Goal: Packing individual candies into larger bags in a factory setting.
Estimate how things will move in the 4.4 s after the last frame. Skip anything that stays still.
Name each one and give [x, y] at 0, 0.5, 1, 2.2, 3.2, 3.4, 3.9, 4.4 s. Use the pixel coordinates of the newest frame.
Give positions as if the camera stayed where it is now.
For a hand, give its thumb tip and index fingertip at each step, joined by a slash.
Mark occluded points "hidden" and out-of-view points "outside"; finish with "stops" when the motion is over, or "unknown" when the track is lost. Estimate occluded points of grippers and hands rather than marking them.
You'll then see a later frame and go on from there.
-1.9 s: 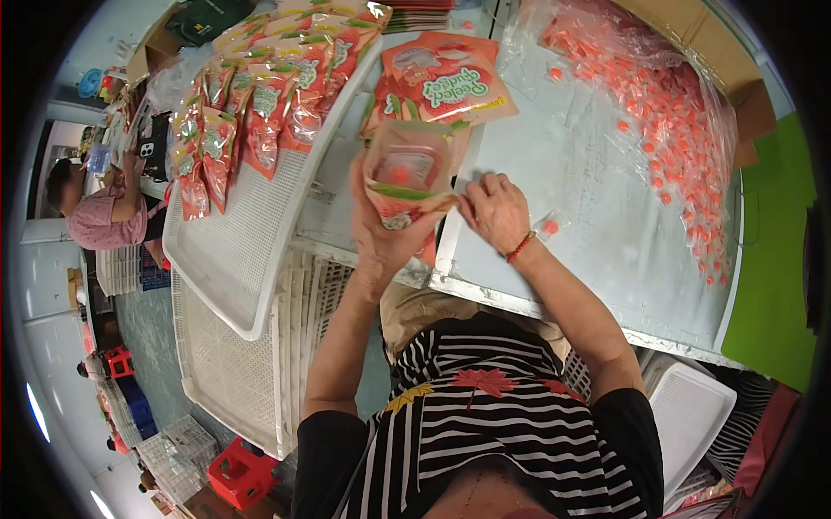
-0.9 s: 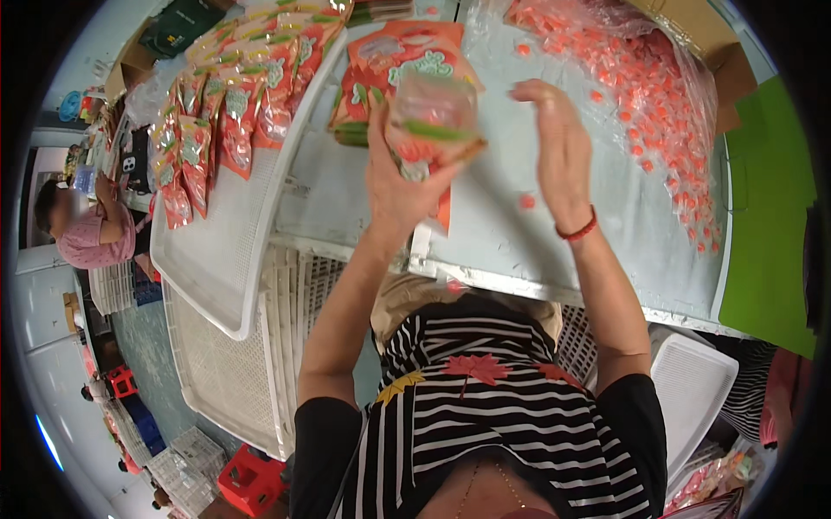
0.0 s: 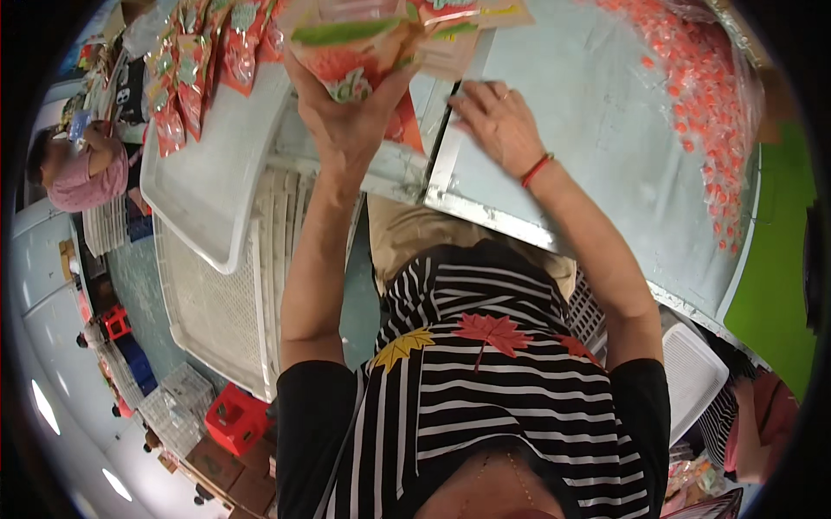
red Peeled Fudge pouch: [353, 58] [335, 86] [347, 103] [382, 115] [540, 100] [550, 100] [536, 109] [542, 145]
wrapped red candy: [460, 104] [561, 140] hidden hidden [655, 79] [652, 74] hidden hidden
left hand: [411, 72]/[318, 28] [391, 83]/[322, 50] [407, 104]/[332, 66] [426, 146]/[356, 90] [543, 136]/[512, 49] [551, 138]/[523, 48] [575, 144]/[520, 43] [517, 113]/[515, 47]
right hand: [466, 114]/[459, 98] [572, 141]/[550, 134] [523, 292]/[517, 291] [483, 250]/[472, 243] [667, 87]/[660, 75] [654, 85]/[649, 74] [581, 77]/[601, 42] [591, 170]/[619, 146]

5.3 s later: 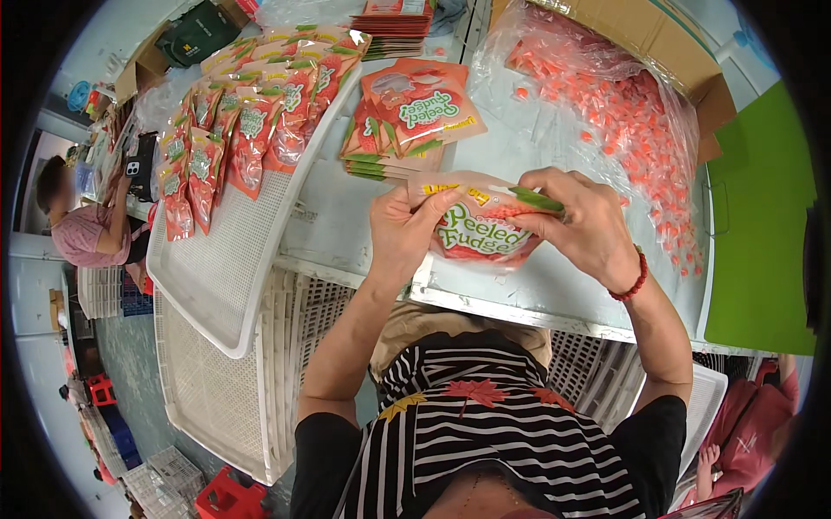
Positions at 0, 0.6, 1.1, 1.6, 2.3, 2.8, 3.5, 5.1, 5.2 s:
red Peeled Fudge pouch: [480, 223] [475, 227] [466, 225] [437, 190] [159, 215] [178, 193] [174, 191] [171, 164] [166, 172]
left hand: [455, 196]/[460, 188] [456, 199]/[464, 193] [437, 194]/[445, 190] [423, 212]/[382, 163] [185, 227]/[172, 225] [195, 207]/[165, 223] [202, 188]/[172, 229] [201, 163]/[171, 194] [200, 164]/[175, 178]
right hand: [520, 220]/[533, 201] [505, 227]/[519, 213] [509, 237]/[525, 224] [485, 209]/[491, 203] [391, 234]/[384, 222] [240, 209]/[245, 206] [191, 151]/[194, 145] [301, 182]/[284, 177] [356, 204]/[340, 196]

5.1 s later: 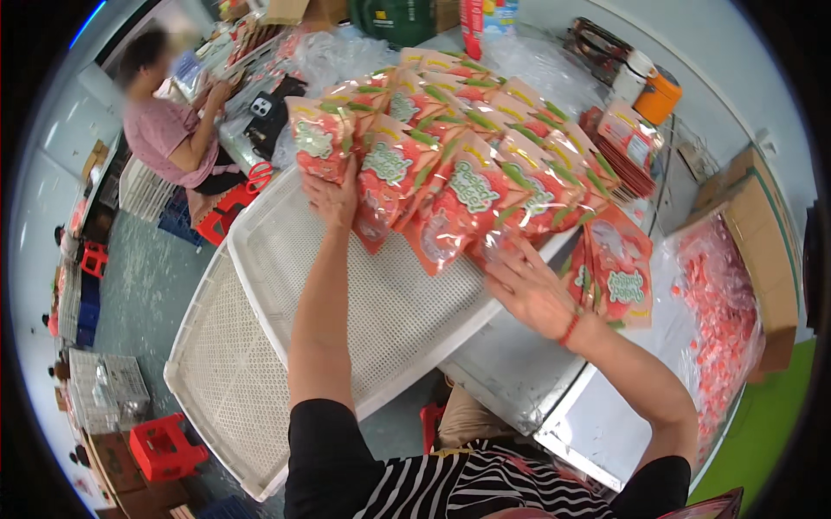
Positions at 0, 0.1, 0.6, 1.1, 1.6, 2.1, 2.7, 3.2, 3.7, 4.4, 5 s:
red Peeled Fudge pouch: [321, 140] [308, 145] [316, 217] stops
red Peeled Fudge pouch: [621, 270] [621, 270] [621, 270] [603, 249] [602, 256] [605, 255] [638, 333] [631, 365] [620, 362] [606, 416] [590, 396]
left hand: [354, 161]/[296, 168] [350, 160]/[309, 153] [454, 169]/[415, 138] [589, 293]/[600, 282] [592, 294]/[584, 289] [598, 285]/[589, 284] [636, 387]/[629, 382] [621, 403]/[642, 396] [623, 425]/[644, 418] [607, 461]/[647, 422] [585, 414]/[614, 380]
right hand: [502, 291]/[486, 274] [542, 343]/[531, 327] [583, 408]/[587, 398] [577, 402]/[584, 392] [705, 327]/[722, 320] [698, 345]/[711, 331] [639, 391]/[647, 377] [643, 407]/[639, 406] [634, 406]/[627, 391] [632, 406]/[618, 395] [670, 362]/[687, 353]

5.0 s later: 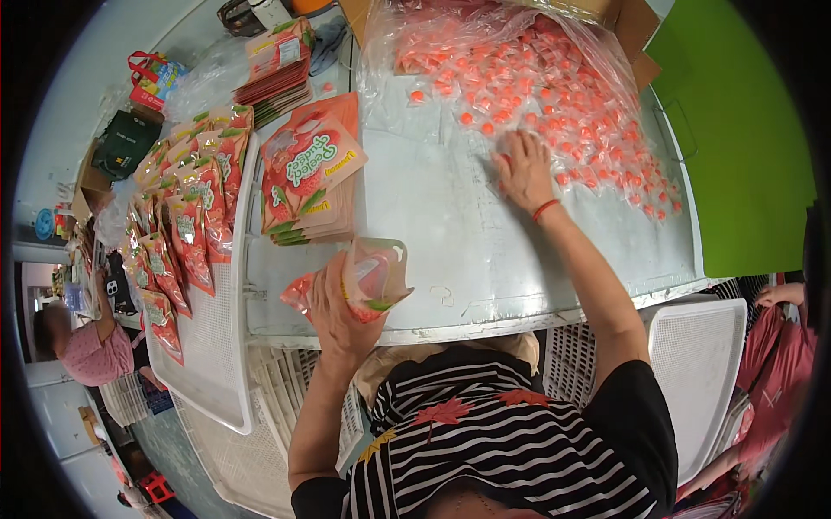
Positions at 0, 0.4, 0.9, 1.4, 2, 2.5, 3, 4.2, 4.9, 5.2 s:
red Peeled Fudge pouch: [353, 283] [340, 289] [331, 288] [336, 287] [325, 287] [315, 287] [323, 287] stops
bunch of wrapped red candies: [504, 158] [464, 207] [464, 207] [398, 247] [394, 240] stops
bunch of wrapped red candies: hidden hidden hidden hidden [528, 165] [526, 190] [526, 190] [448, 230] [457, 237] [457, 237]
left hand: [391, 296]/[344, 254] [364, 304]/[315, 266] [358, 302]/[302, 266] [362, 303]/[304, 268] [353, 299]/[296, 262] [341, 297]/[284, 267] [348, 301]/[290, 268] [357, 300]/[290, 267] stops
right hand: [494, 157]/[509, 131] [488, 121]/[478, 120] [502, 205]/[502, 161] [385, 255]/[386, 215] [533, 182]/[541, 159] [606, 164]/[588, 156] [546, 151]/[548, 135] [445, 216]/[448, 185] [500, 161]/[516, 123] [526, 165]/[532, 132]

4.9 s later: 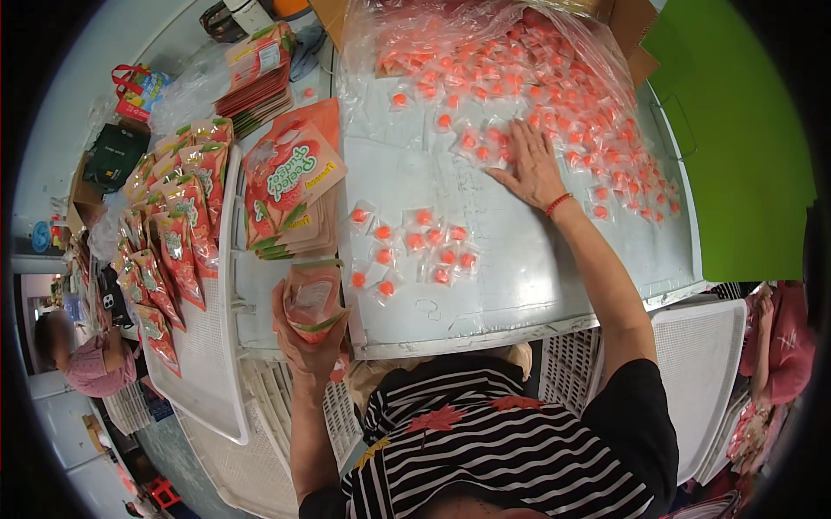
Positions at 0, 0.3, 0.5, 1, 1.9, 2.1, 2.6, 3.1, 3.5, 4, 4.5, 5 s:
red Peeled Fudge pouch: [313, 302] [312, 305] [311, 306] [308, 306] [304, 305] [305, 305] [307, 305] [310, 299] [342, 277] [330, 278] [338, 270] [332, 272]
bunch of wrapped red candies: [444, 249] [444, 249] [444, 249] [444, 249] [444, 249] [444, 249] [444, 249] [446, 256] [443, 266] [437, 283] [437, 283] [347, 225]
bunch of wrapped red candies: [486, 143] [489, 152] [489, 152] [489, 152] [489, 152] [452, 179] [462, 208] [453, 199] [428, 219] [414, 237] [368, 213] hidden
left hand: [346, 315]/[279, 282] [343, 317]/[277, 286] [342, 316]/[276, 286] [340, 318]/[273, 287] [334, 316]/[269, 287] [336, 315]/[268, 285] [340, 317]/[271, 287] [343, 311]/[276, 278] [391, 284]/[333, 237] [392, 275]/[350, 222] [395, 267]/[341, 213] [398, 262]/[343, 210]
right hand: [493, 166]/[510, 125] [521, 170]/[527, 134] [526, 172]/[529, 146] [535, 173]/[540, 153] [506, 125]/[498, 111] [452, 186]/[447, 161] [446, 140]/[441, 126] [450, 256]/[438, 207] [439, 236]/[438, 221] [405, 236]/[408, 227] [356, 194]/[365, 203] [343, 209]/[340, 193]

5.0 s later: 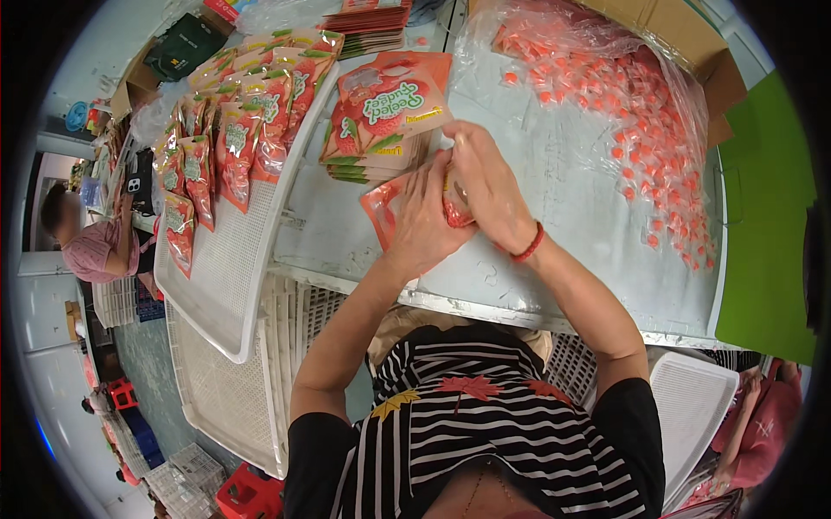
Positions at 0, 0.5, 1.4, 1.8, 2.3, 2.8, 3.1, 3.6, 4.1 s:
red Peeled Fudge pouch: [413, 205] [365, 186] [377, 208] [407, 206] [378, 176] [368, 197] [412, 187] [398, 180] [422, 172]
bunch of wrapped red candies: [459, 205] [459, 205] [464, 195] [481, 181] hidden hidden hidden hidden hidden
handful of wrapped red candies: hidden [461, 164] [461, 164] [461, 164] [461, 164] [465, 169] [495, 126] hidden hidden
left hand: [477, 218]/[448, 150] [402, 206]/[331, 156] [431, 219]/[407, 160] [465, 224]/[437, 160] [420, 196]/[343, 140] [411, 212]/[333, 161] [452, 210]/[388, 149] [478, 195]/[418, 133] [483, 200]/[386, 136]
right hand: [463, 145]/[457, 132] [459, 271]/[481, 210] [484, 202]/[489, 198] [458, 190]/[464, 184] [484, 156]/[494, 126] [457, 172]/[463, 162] [488, 112]/[484, 132] [396, 190]/[411, 169] [444, 193]/[445, 183]

